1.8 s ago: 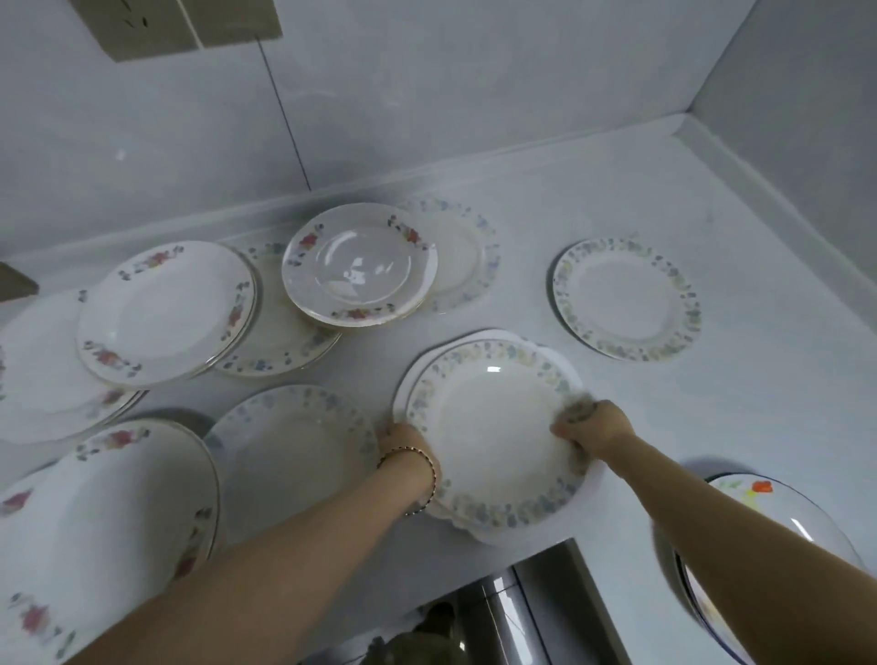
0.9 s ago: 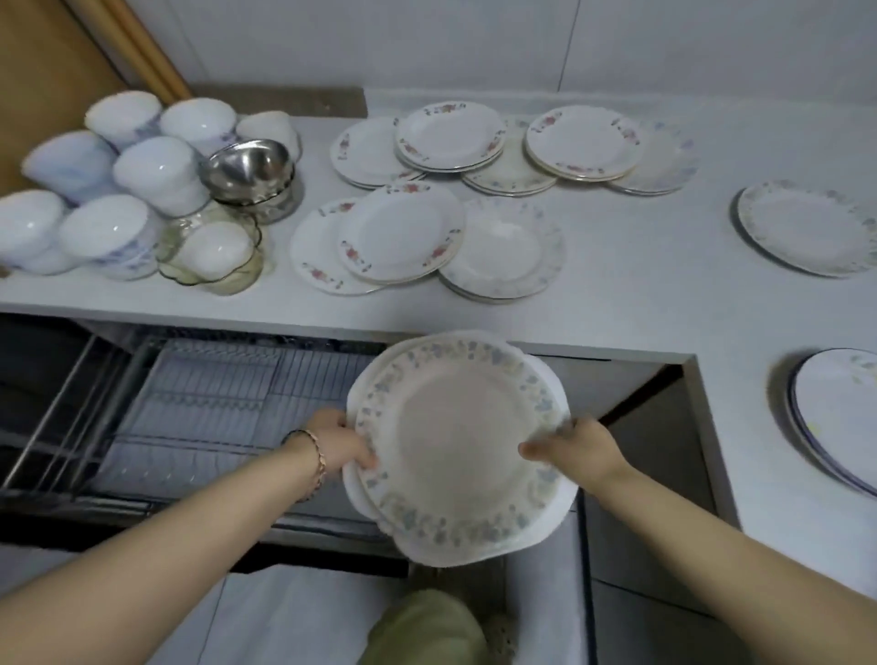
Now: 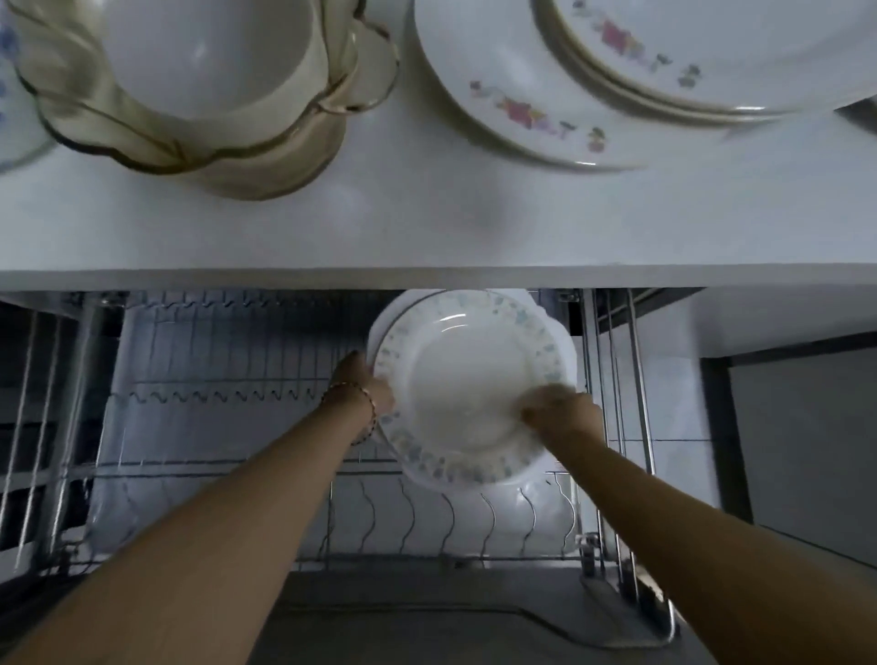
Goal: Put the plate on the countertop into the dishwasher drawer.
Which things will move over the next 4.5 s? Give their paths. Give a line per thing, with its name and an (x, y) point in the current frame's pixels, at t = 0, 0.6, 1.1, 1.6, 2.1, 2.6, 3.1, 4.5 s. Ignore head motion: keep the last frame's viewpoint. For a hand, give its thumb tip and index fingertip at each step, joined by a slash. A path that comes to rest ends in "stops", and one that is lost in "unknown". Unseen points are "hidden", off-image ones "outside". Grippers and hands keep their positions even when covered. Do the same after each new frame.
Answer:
stack of scalloped and floral-rimmed plates: (470, 387) (486, 371) (542, 376) stops
large pink-flowered plate stack: (726, 27) (726, 27) (726, 27) (726, 27) outside (801, 71) (641, 596) (499, 376)
left hand: (392, 393)/(390, 376) (418, 395)/(405, 361) (437, 393)/(420, 372) (750, 155)/(773, 169) (633, 11)/(544, 7) (631, 172)/(544, 85) outside/(462, 624) (424, 390)/(415, 364)
right hand: (530, 407)/(542, 408) (530, 435)/(548, 416) (552, 446)/(548, 451) outside outside outside (801, 575)/(817, 582) (565, 407)/(560, 393)

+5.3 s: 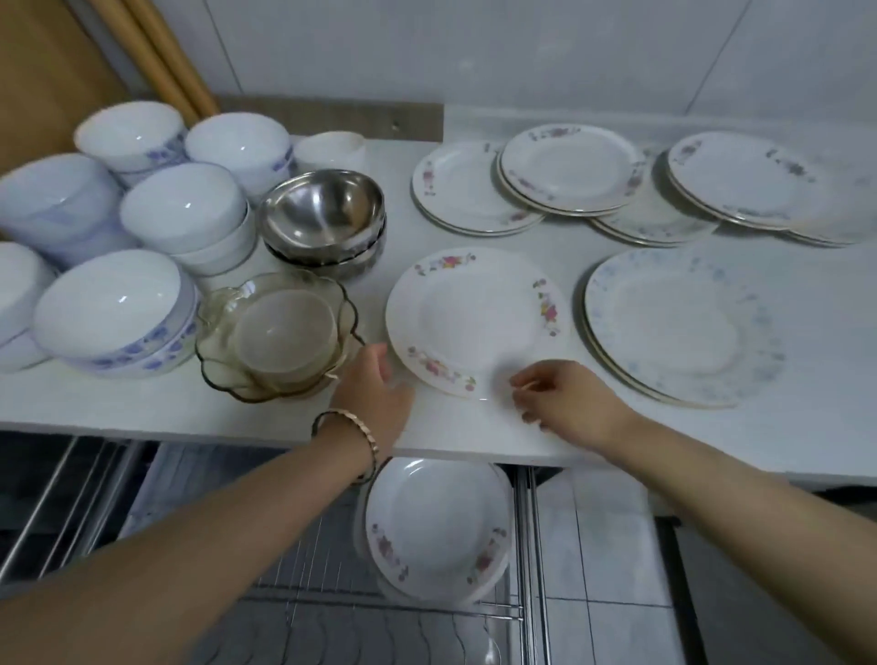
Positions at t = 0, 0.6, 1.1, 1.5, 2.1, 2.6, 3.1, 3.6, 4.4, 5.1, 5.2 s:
large pink-flowered plate: (476, 322) (486, 337) (505, 528) (432, 610) (445, 519) (446, 524) (446, 517) (423, 548) stops
blue-patterned plate stack: (681, 326) (681, 326) (681, 326) (681, 326) (681, 326) (681, 326) (681, 326) (681, 326) (644, 336) (540, 452) (493, 502)
left hand: (402, 372)/(395, 359) (442, 383)/(407, 365) (436, 662)/(417, 605) outside (379, 537)/(371, 511) (388, 542)/(371, 503) (384, 529)/(377, 487) (414, 544)/(414, 531) (615, 348)/(596, 332) (467, 509)/(456, 467) (395, 563)/(388, 520)
right hand: (515, 392)/(510, 389) (553, 349)/(553, 349) (621, 558)/(614, 526) (507, 636)/(512, 622) (487, 580)/(499, 549) (484, 578)/(505, 544) (472, 565)/(474, 559) (479, 556)/(481, 567) (747, 328)/(745, 336) (649, 461)/(643, 458) (599, 521)/(593, 508)

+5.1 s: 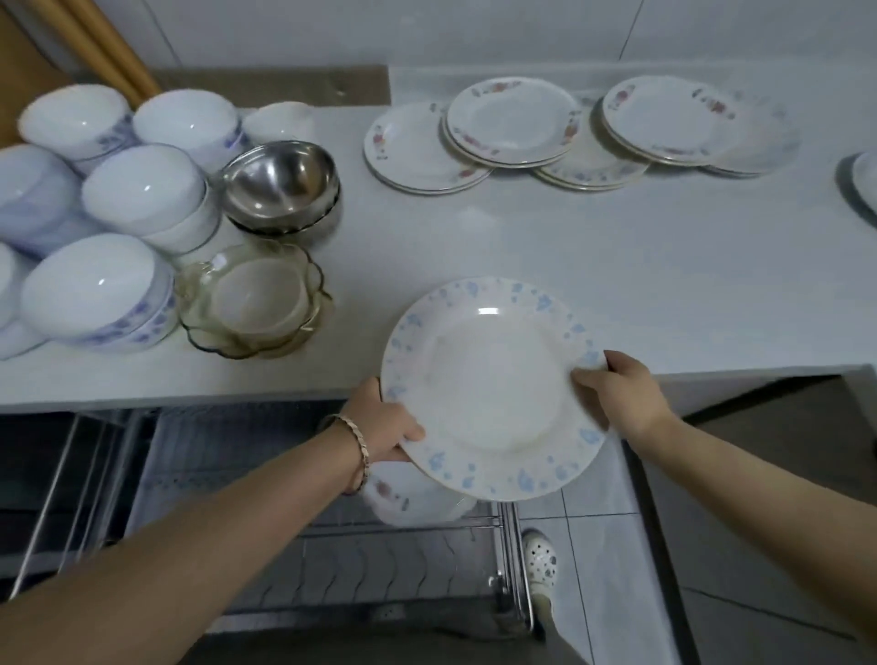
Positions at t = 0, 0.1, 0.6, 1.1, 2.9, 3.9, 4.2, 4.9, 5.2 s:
blue-patterned plate stack: (493, 387) (456, 431) (414, 527) (415, 459) hidden hidden hidden (436, 427) (436, 427)
green-and-blue floral-rimmed plates: (866, 181) (866, 181) (866, 181) (866, 181) (866, 181) outside outside (715, 343) (522, 464)
left hand: (426, 432)/(413, 398) (371, 481)/(361, 447) (340, 548)/(337, 527) (352, 461)/(349, 451) (857, 379)/outside (863, 221)/(853, 214) (874, 237)/outside (706, 440)/(661, 402) (486, 581)/(475, 546)
right hand: (574, 378)/(569, 376) (535, 430)/(530, 420) (463, 521)/(472, 527) (470, 472)/(470, 469) outside outside outside (862, 394)/(843, 377) (640, 505)/(620, 476)

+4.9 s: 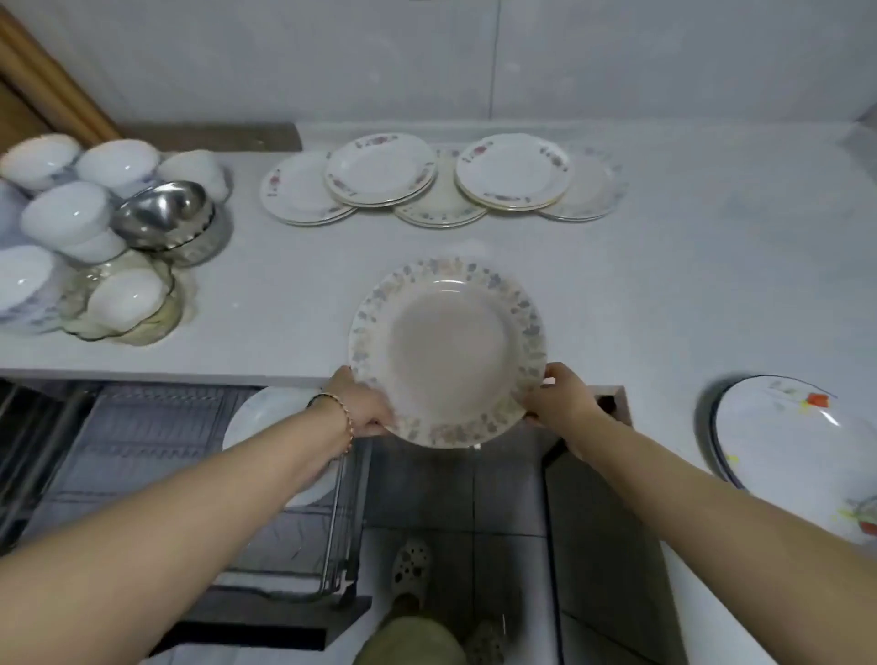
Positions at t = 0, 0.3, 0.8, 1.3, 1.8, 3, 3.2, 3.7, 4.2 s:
green-and-blue floral-rimmed plates: (447, 352) (217, 450) (129, 456) (199, 426) (171, 406) stops
small pink-flowered plate stack: (513, 171) (513, 171) (513, 171) (513, 171) (513, 171) (513, 171) (508, 176) (511, 195) (505, 251)
left hand: (395, 424)/(386, 396) (212, 523)/(218, 497) (159, 523)/(171, 510) (213, 467)/(217, 462) (231, 474)/(241, 467) (469, 188)/(467, 185) (471, 174)/(465, 167) (463, 187)/(454, 187) (446, 248)/(436, 251)
right hand: (522, 395)/(523, 383) (332, 471)/(346, 453) (255, 499)/(278, 498) (302, 486)/(315, 480) (294, 487)/(308, 485) (563, 192)/(564, 194) (558, 166)/(571, 168) (555, 175)/(564, 180) (565, 233)/(576, 231)

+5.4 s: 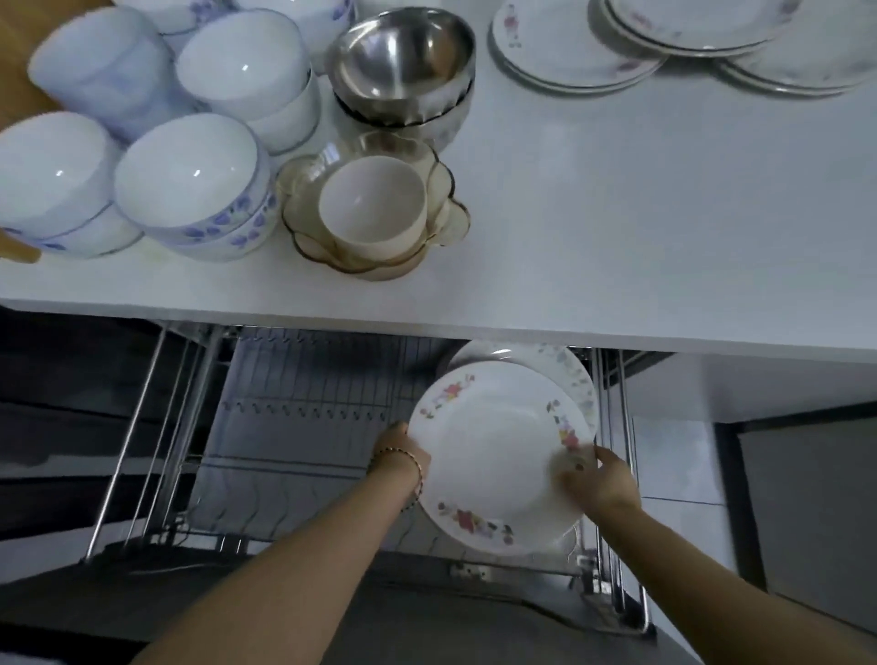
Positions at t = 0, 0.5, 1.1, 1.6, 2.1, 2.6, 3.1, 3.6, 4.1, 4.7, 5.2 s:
small pink-flowered plate stack: (502, 457) (511, 416) (518, 389) (518, 389) (518, 389) (518, 389) (518, 389) (518, 389) (518, 389) hidden hidden
dark-rimmed plates with orange flowers: hidden hidden hidden outside outside outside outside (512, 461) (523, 408) (532, 425) (532, 425)
left hand: (421, 448)/(422, 438) (441, 403)/(443, 386) (460, 444)/(457, 442) outside outside outside (764, 409)/(809, 448) (436, 418)/(442, 445) (457, 378)/(463, 381) (466, 404)/(460, 383) (855, 336)/(831, 345)
right hand: (569, 469)/(577, 459) (586, 454)/(587, 438) (563, 484)/(561, 493) outside outside outside outside (577, 451)/(571, 444) (597, 415)/(593, 408) (595, 447)/(593, 439) outside

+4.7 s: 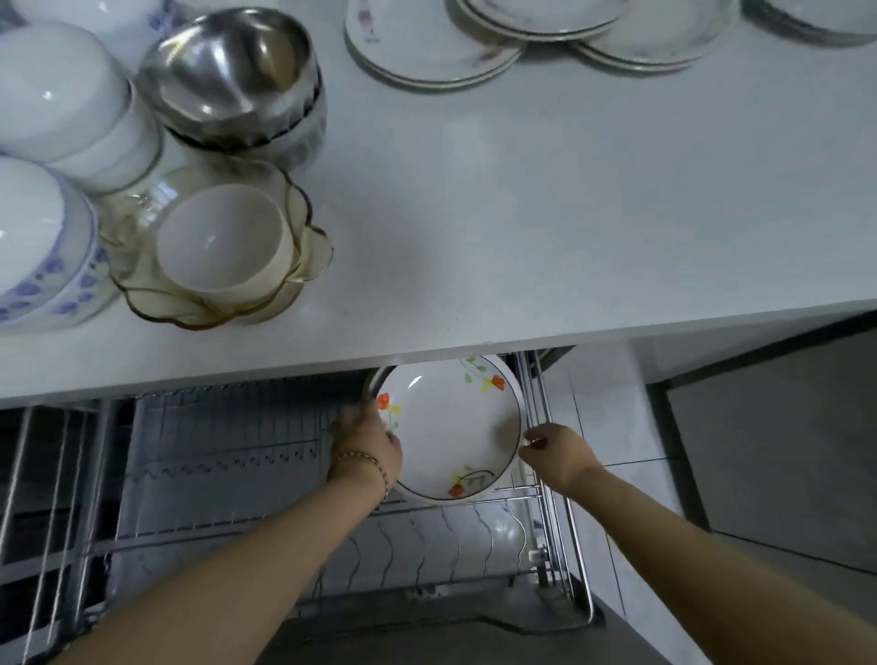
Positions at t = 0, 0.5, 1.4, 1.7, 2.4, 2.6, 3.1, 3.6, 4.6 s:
small pink-flowered plate stack: (545, 14) (545, 14) outside (522, 62) (617, 92) (663, 165) (554, 419) (297, 522) (311, 454)
left hand: (386, 427)/(380, 404) (728, 308)/(711, 316) outside outside/(476, 13) (617, 32)/(592, 35) (694, 151)/(698, 121) (551, 582)/(515, 517) (134, 620)/(143, 594) (222, 493)/(231, 480)
right hand: (523, 445)/(523, 434) outside/(850, 313) outside outside outside outside (773, 390)/(785, 407) (334, 537)/(358, 542) (334, 484)/(348, 481)

